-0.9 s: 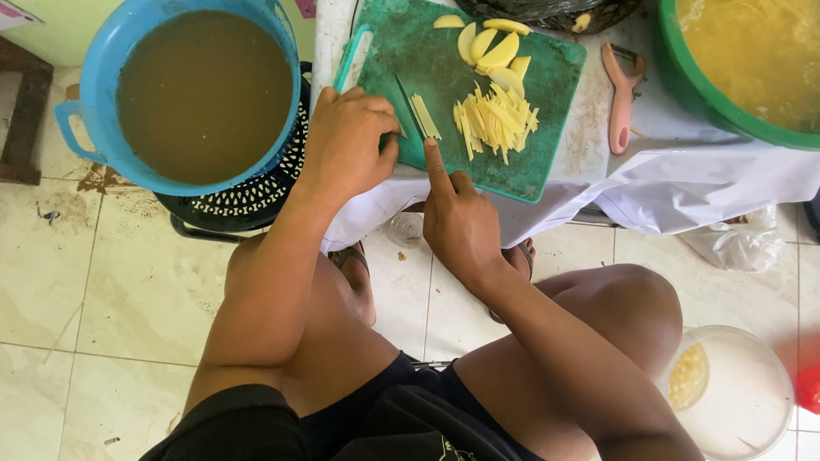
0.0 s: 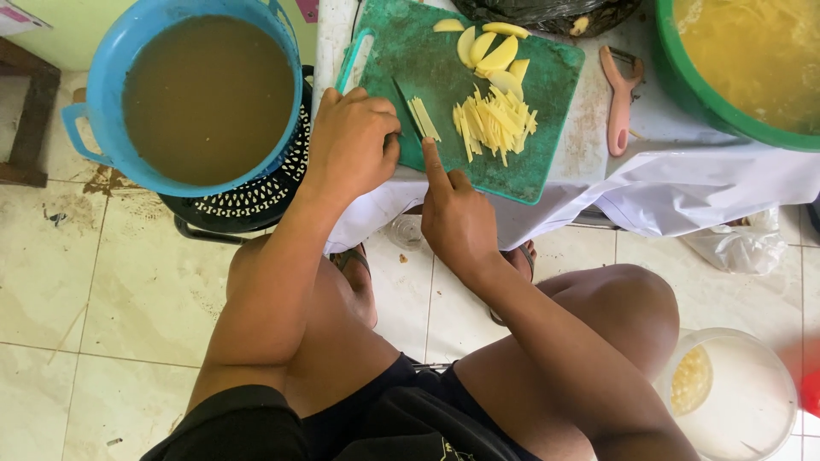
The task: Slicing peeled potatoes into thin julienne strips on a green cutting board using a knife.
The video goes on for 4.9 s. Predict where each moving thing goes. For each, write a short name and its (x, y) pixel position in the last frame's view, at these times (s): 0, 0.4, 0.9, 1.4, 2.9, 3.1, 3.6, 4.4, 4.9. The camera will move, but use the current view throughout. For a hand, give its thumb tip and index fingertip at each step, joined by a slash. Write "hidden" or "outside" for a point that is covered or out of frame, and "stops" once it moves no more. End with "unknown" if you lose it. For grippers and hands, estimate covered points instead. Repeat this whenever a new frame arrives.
black-handled kitchen knife: (415, 125) (409, 132) (404, 135) (405, 133) (551, 76) (650, 40) (674, 81) (676, 77) (626, 83)
peeled potato slice: (506, 28) (506, 28) (506, 28) (506, 28) (506, 28) (506, 28) (522, 42) (507, 35) (490, 29)
left hand: (388, 134)/(393, 143) (374, 122)/(377, 131) (386, 131)/(391, 130) (384, 130)/(394, 133) (434, 91)/(459, 88) (503, 45)/(520, 42) (504, 53)/(510, 36) (492, 34)/(503, 30) (483, 38)/(482, 36)
right hand: (437, 189)/(428, 144) (437, 202)/(426, 154) (434, 203)/(421, 157) (432, 201)/(418, 155) (567, 141)/(571, 85) (647, 102)/(670, 42) (662, 137)/(698, 83) (673, 140)/(699, 85) (636, 139)/(649, 86)

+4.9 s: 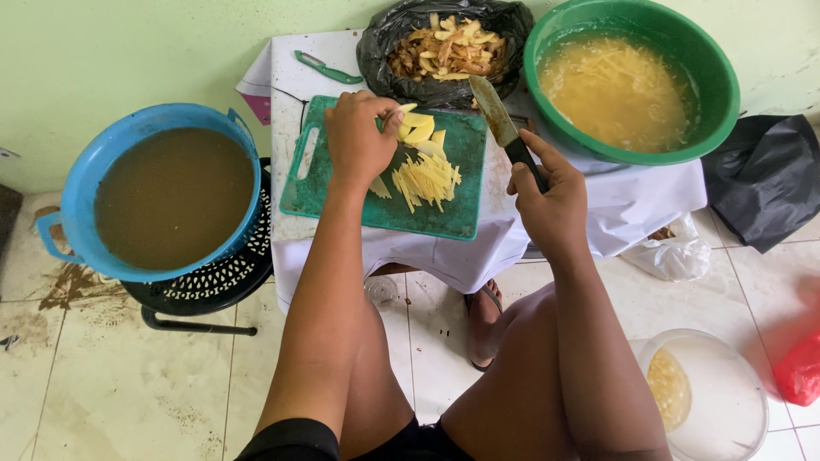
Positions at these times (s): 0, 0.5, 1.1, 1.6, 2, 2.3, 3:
black-handled kitchen knife: (505, 132) (381, 213) (379, 208) (409, 197) (423, 195) (426, 198) (421, 206)
peeled potato slice: (404, 109) (332, 144) (330, 144) (338, 161) hidden hidden hidden
small bunch of julienned potato strips: (379, 187) (379, 187) (384, 177) (403, 185) (406, 187) (406, 187) hidden
left hand: (400, 115)/(398, 114) (329, 147)/(325, 143) (326, 148)/(323, 146) (335, 164)/(331, 150) (359, 167)/(363, 156) (393, 177)/(412, 165) (405, 183)/(423, 175)
right hand: (524, 170)/(522, 132) (410, 267)/(388, 225) (406, 271)/(383, 221) (425, 245)/(418, 206) (433, 247)/(425, 204) (437, 247)/(427, 205) (434, 259)/(421, 216)

